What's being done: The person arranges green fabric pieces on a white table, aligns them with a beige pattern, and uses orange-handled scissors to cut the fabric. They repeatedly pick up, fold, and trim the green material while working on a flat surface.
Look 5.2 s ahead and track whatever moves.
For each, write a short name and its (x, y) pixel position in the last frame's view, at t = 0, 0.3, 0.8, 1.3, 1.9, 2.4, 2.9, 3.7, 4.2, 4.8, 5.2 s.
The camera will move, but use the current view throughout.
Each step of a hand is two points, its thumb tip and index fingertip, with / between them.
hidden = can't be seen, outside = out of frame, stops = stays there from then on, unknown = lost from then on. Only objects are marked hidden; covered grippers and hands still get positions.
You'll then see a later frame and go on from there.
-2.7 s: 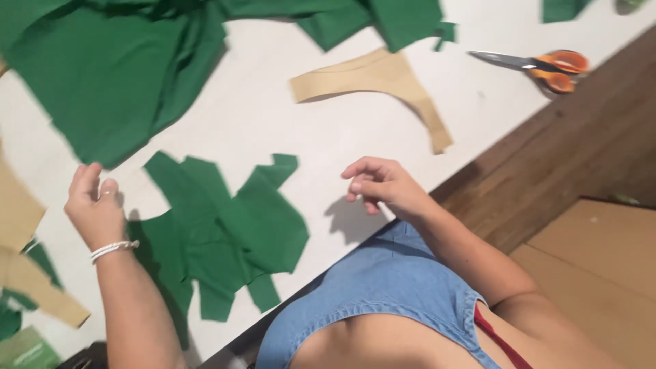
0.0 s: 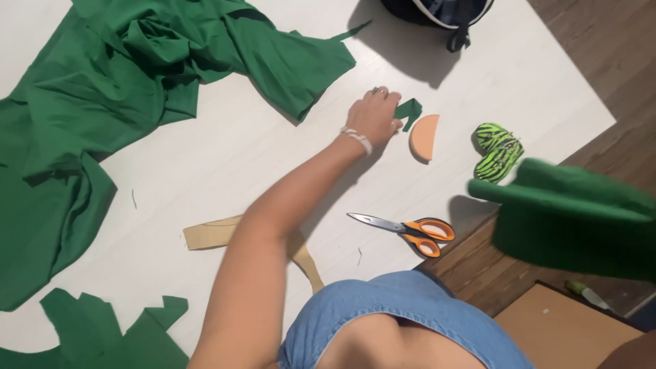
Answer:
curved beige pattern piece: (220, 233) (220, 233) (220, 233) (264, 234) (355, 131) (341, 158) stops
wide rounded green fabric piece: (574, 220) (560, 265) (543, 235) (487, 278) outside outside (213, 242) (243, 239) (238, 240) (246, 226) (259, 226)
narrow green fabric scrap: (408, 111) (382, 29) (363, 44) stops
left hand: (400, 122)/(398, 99) (361, 39)/(347, 14) (186, 310)/(186, 295) (250, 245)/(237, 222) (364, 145)/(342, 128) (321, 323)/(312, 298) (131, 252)/(110, 260) (178, 285)/(195, 272) (192, 309)/(178, 280) (203, 246)/(183, 217) (199, 240)/(180, 214)
right hand: (644, 233)/(625, 230) (637, 264)/(613, 248) (609, 198)/(598, 215) (604, 282)/(578, 282) (504, 330)/(475, 324) (286, 341)/(265, 360) unknown

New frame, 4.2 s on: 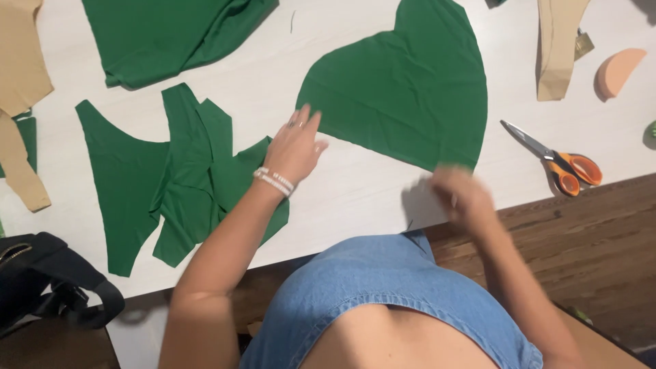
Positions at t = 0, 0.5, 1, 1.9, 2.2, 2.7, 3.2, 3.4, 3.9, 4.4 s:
green underwear-shaped fabric cutout: (244, 179) (244, 179) (244, 179) (244, 179) (244, 179) (244, 179) (244, 179) (244, 179) (255, 199) (242, 204)
left hand: (328, 145)/(320, 115) (357, 90)/(351, 51) (355, 84)/(349, 48) (388, 157)/(373, 126) (374, 155)/(367, 142) (390, 183)/(372, 157) (389, 185)/(370, 161) (389, 186)/(370, 161) (305, 216)/(283, 204) (280, 200)/(276, 185)
right hand: (437, 198)/(427, 178) (404, 147)/(429, 109) (428, 252)/(423, 240) (440, 193)/(450, 163) (445, 193)/(447, 172) (451, 193)/(447, 181) (455, 196)/(445, 183) (451, 195)/(437, 188) (451, 195)/(438, 188) (335, 179)/(310, 171)

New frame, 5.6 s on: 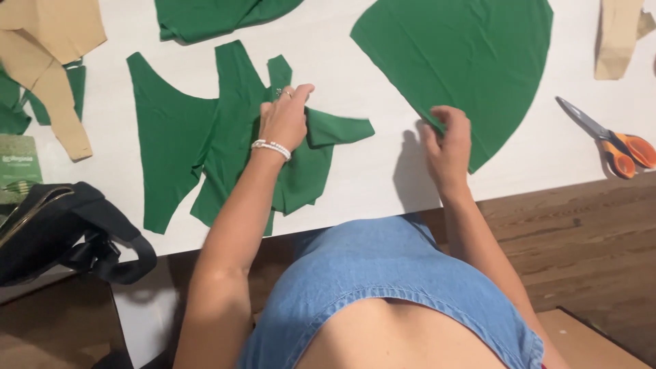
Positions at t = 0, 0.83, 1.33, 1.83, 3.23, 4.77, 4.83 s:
wide rounded green fabric piece: (466, 56) (499, 64) (477, 71) (477, 71) (528, 77) (524, 64) (524, 64)
green underwear-shaped fabric cutout: (305, 159) (307, 130) (298, 157) hidden (321, 82) (308, 67) (308, 67)
left hand: (305, 113)/(314, 89) (319, 162)/(324, 148) (247, 120)/(240, 120) (134, 36)/(147, 16) (307, 93)/(323, 81) (226, 76)/(247, 61) (224, 79)/(245, 62)
right hand: (420, 127)/(431, 108) (496, 116)/(500, 102) (384, 100)/(380, 93) outside (473, 119)/(479, 110) (346, 157)/(345, 129) (347, 157)/(345, 130)

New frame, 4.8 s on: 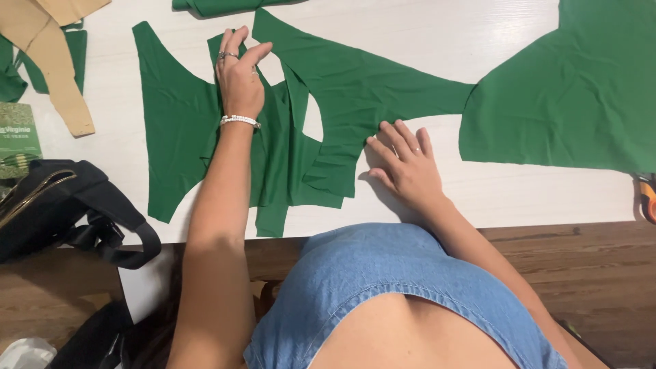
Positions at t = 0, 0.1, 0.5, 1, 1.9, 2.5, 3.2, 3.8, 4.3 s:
green underwear-shaped fabric cutout: (354, 97) (354, 97) (354, 97) (345, 103) (380, 87) (382, 99) (396, 96) (393, 88) (381, 89)
left hand: (246, 62)/(271, 46) (243, 64)/(268, 48) (229, 68)/(254, 47) (269, 33)/(252, 35) (330, 173)/(316, 157) (330, 186)/(331, 178) (361, 61)/(359, 64) (356, 59)/(354, 62) (432, 77)/(458, 72)
right hand: (369, 170)/(371, 139) (370, 171)/(372, 140) (446, 158)/(443, 143) (638, 203)/(629, 196) (460, 61)/(472, 45) (468, 57)/(474, 37) (468, 57)/(475, 36) (464, 62)/(469, 37) (467, 70)/(471, 38)

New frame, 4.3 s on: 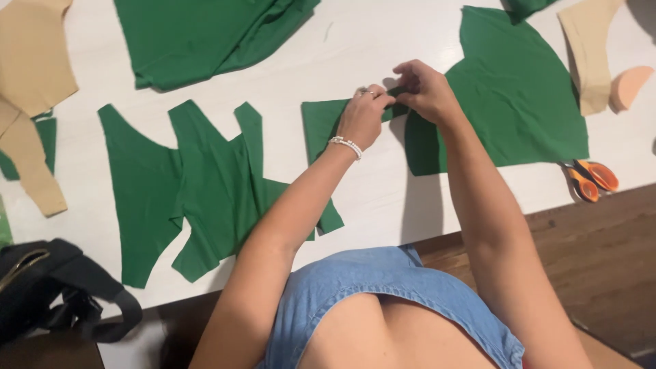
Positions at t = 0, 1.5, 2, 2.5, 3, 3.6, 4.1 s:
orange-handled scissors: (584, 176) (574, 196) (565, 230) (443, 139) (445, 126) (451, 120) (452, 120)
green underwear-shaped fabric cutout: (326, 125) (360, 124) (361, 123) (365, 126) (372, 122) stops
left hand: (372, 108)/(393, 100) (382, 82)/(390, 80) (398, 79)/(392, 75) (397, 84)/(383, 70) (398, 82)/(380, 61) (399, 83)/(381, 57) (397, 84)/(382, 54)
right hand: (399, 98)/(395, 72) (573, 222)/(572, 213) (579, 226)/(570, 213) (444, 170)/(441, 135) (455, 153)/(448, 121) (468, 152)/(461, 114) (476, 149)/(458, 114)

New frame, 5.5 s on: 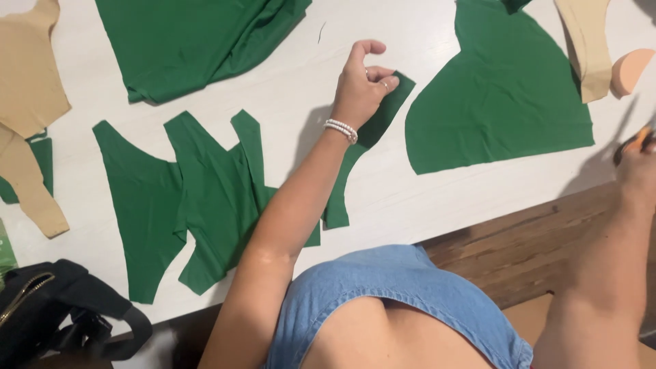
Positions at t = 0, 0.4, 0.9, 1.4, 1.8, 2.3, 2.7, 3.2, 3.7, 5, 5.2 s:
orange-handled scissors: (642, 137) (629, 149) (629, 149) (629, 149) (629, 149) (629, 149) (629, 149) (629, 149) (629, 149) (629, 149) (630, 144)
green underwear-shaped fabric cutout: (369, 131) (365, 133) (378, 130) (376, 130) (373, 121) (333, 133) (315, 132) (319, 171) (321, 165) stops
left hand: (394, 80)/(383, 55) (389, 79)/(394, 61) (414, 84)/(423, 71) (418, 80)/(424, 69) (348, 137)/(364, 129) (315, 154)/(315, 139) (362, 116)/(371, 101) (371, 173)/(380, 161) (376, 158)/(377, 148) (381, 167)/(389, 159) (378, 173)/(386, 164)
right hand: (645, 123)/(637, 136) (458, 98)/(456, 93) (577, 35)/(612, 23) (491, 48)/(484, 48) (554, 158)/(551, 149) (422, 158)/(409, 159) (456, 217)/(442, 212) (482, 231)/(470, 221) (498, 239)/(487, 231) (644, 202)/(642, 189) (620, 162)/(626, 163)

